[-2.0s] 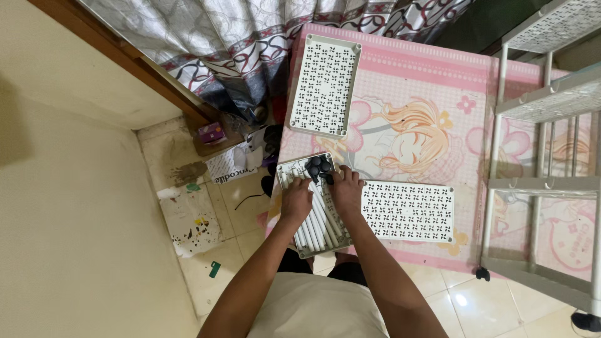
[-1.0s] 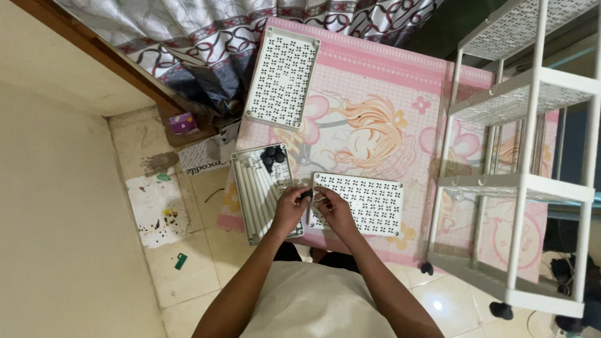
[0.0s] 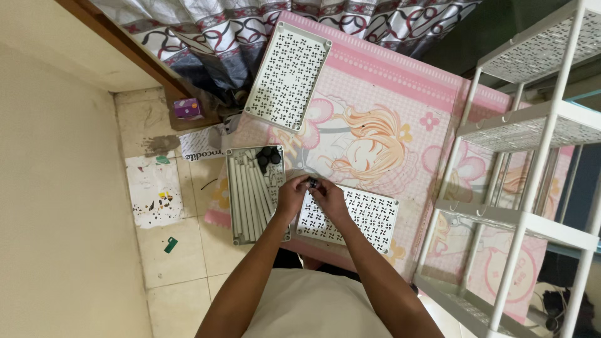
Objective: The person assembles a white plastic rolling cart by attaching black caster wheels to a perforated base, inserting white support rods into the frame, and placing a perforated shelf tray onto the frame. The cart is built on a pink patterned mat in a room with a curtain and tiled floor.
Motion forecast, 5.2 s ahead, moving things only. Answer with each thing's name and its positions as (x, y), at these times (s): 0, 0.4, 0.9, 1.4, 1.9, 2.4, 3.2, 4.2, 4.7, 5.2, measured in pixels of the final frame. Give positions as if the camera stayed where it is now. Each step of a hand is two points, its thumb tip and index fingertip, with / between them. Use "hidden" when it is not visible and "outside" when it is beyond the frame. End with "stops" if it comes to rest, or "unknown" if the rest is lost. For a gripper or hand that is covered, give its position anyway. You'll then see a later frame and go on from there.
black caster wheel: hidden hidden hidden hidden hidden hidden hidden (265, 164) (264, 171) (288, 219)
left hand: (308, 185)/(307, 176) (313, 187)/(310, 177) (317, 183)/(314, 175) (317, 180)/(314, 174) (320, 175)/(319, 176) (319, 176)/(318, 176) (318, 177)/(316, 177) (255, 180)/(255, 167) (254, 181)/(259, 165) (288, 209)/(288, 202)
right hand: (312, 191)/(314, 185) (313, 193)/(314, 189) (317, 188)/(318, 183) (318, 188)/(317, 181) (317, 183)/(317, 180) (316, 184)/(318, 182) (313, 182)/(316, 180) (270, 174)/(262, 160) (261, 177)/(266, 163) (290, 229)/(294, 214)

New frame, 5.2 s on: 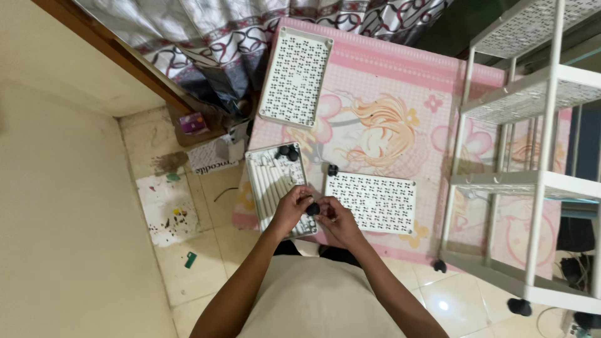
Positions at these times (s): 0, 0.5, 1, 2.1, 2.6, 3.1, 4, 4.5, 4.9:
black caster wheel: (313, 208) (338, 220) (331, 227) (326, 224) (329, 221) stops
left hand: (311, 199)/(310, 193) (334, 223)/(335, 215) (330, 235)/(327, 223) (325, 229)/(325, 218) (326, 223)/(325, 216) (328, 224)/(328, 222) (327, 222)/(326, 215) (284, 183)/(283, 175) (275, 158)/(275, 147)
right hand: (316, 217)/(319, 202) (341, 229)/(343, 219) (339, 237)/(337, 226) (334, 235)/(332, 222) (331, 230)/(331, 218) (330, 228)/(331, 222) (336, 233)/(336, 218) (312, 181)/(310, 174) (287, 159)/(289, 145)

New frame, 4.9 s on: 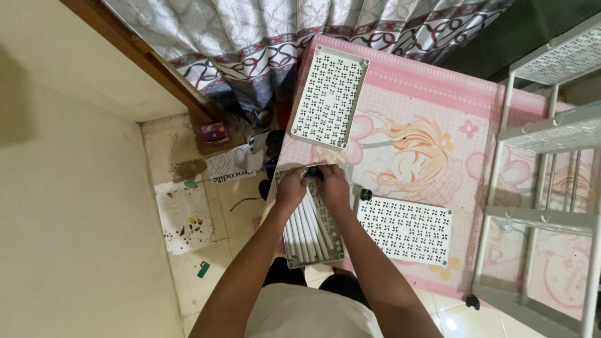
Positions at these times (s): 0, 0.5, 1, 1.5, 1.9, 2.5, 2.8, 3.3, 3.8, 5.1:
black caster wheel: (313, 172) (313, 174) (334, 201) (385, 240) (416, 233) (444, 224) (452, 221) (452, 213) (448, 213) (456, 208)
left hand: (304, 180)/(304, 168) (304, 182)/(305, 169) (330, 208)/(330, 199) (383, 239)/(386, 226) (419, 247)/(418, 234) (448, 243)/(447, 220) (452, 242)/(451, 216) (456, 225)/(450, 207) (454, 232)/(452, 222) (446, 235)/(446, 203)
right hand: (318, 182)/(320, 168) (310, 180)/(317, 169) (341, 206)/(345, 207) (397, 251)/(392, 236) (424, 242)/(422, 231) (451, 233)/(454, 222) (458, 228)/(461, 218) (461, 216)/(456, 213) (451, 215)/(452, 215) (459, 215)/(460, 210)

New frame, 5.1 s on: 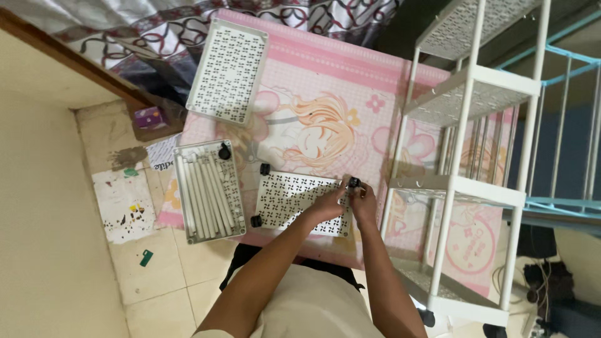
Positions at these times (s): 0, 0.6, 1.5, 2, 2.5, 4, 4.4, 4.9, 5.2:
black caster wheel: (224, 152) (224, 152) (215, 160) (213, 162) (233, 190) (343, 238) (344, 235) (347, 229) (347, 228)
left hand: (340, 210)/(343, 178) (253, 196)/(257, 186) (206, 178)/(207, 160) (197, 176)/(198, 157) (214, 200)/(216, 189) (334, 247)/(340, 237) (338, 244)/(339, 233) (340, 237)/(340, 229) (339, 236)/(340, 229)
right hand: (356, 189)/(359, 185) (269, 197)/(264, 188) (209, 171)/(202, 154) (203, 168)/(200, 155) (224, 199)/(226, 187) (344, 248)/(347, 235) (346, 243)/(349, 231) (345, 235)/(346, 230) (345, 234)/(348, 230)

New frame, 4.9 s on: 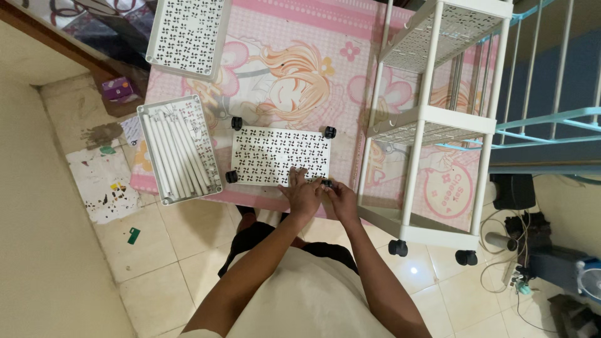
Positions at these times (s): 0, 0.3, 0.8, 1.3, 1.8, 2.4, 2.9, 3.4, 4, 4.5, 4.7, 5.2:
black caster wheel: (237, 123) (237, 123) (237, 123) (237, 123) (237, 123) (237, 123) (232, 132) (228, 141) (229, 141) hidden hidden hidden
black caster wheel: (231, 177) (231, 177) (231, 177) (231, 177) (231, 177) (227, 178) (218, 145) (217, 154) (215, 159) hidden hidden hidden
black caster wheel: (330, 132) (330, 132) (330, 132) (330, 132) (330, 132) (330, 132) (311, 164) (312, 163) (313, 162) hidden hidden hidden
black caster wheel: (330, 184) (330, 184) (330, 183) (328, 183) (325, 183) (320, 186) (320, 168) (318, 179) (319, 181) hidden hidden hidden
white perforated base tray: (281, 157) (281, 157) (281, 157) (281, 157) (281, 157) (276, 162) (267, 169) (268, 173) (267, 175) (278, 163) stops
left hand: (321, 189)/(321, 182) (320, 189)/(321, 182) (321, 190)/(322, 182) (318, 193)/(317, 177) (241, 193)/(234, 181) (227, 185)/(223, 171) (214, 152)/(213, 135) (218, 165)/(208, 158) (209, 185)/(206, 160) (220, 163)/(214, 142) (228, 165)/(221, 141) (235, 168)/(230, 147)
right hand: (326, 188)/(328, 184) (327, 188)/(330, 184) (327, 188)/(329, 185) (329, 187)/(332, 181) (318, 195)/(331, 175) (315, 190)/(326, 179) (314, 175)/(332, 165) (305, 193)/(330, 170) (318, 194)/(315, 174) (337, 162)/(335, 165) (331, 158)/(330, 164) (327, 168)/(328, 172)

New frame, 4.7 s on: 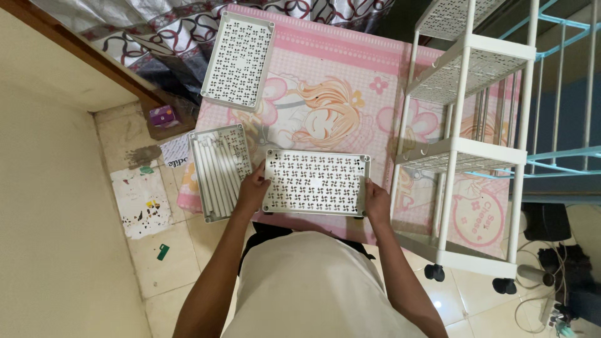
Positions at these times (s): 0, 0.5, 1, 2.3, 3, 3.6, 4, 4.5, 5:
white support rod: hidden hidden hidden (219, 174) (226, 168) (249, 161) (255, 153) (254, 134) (252, 120)
white perforated shelf tray: (238, 61) (238, 61) (238, 61) (238, 61) (238, 61) (238, 61) (238, 61) (227, 61) (195, 58)
left hand: (270, 182)/(265, 160) (274, 185)/(271, 166) (267, 187)/(269, 169) (190, 194)/(195, 185) (190, 163)/(195, 155) (221, 122)/(224, 107) (229, 115)/(236, 104) (224, 117)/(223, 102) (182, 106)/(181, 103)
right hand: (367, 180)/(365, 186) (360, 189)/(360, 194) (360, 187)/(374, 177) (229, 193)/(231, 185) (231, 193)/(240, 185) (263, 190)/(269, 181) (270, 181)/(273, 171) (275, 162)/(276, 151) (273, 140)/(276, 130)

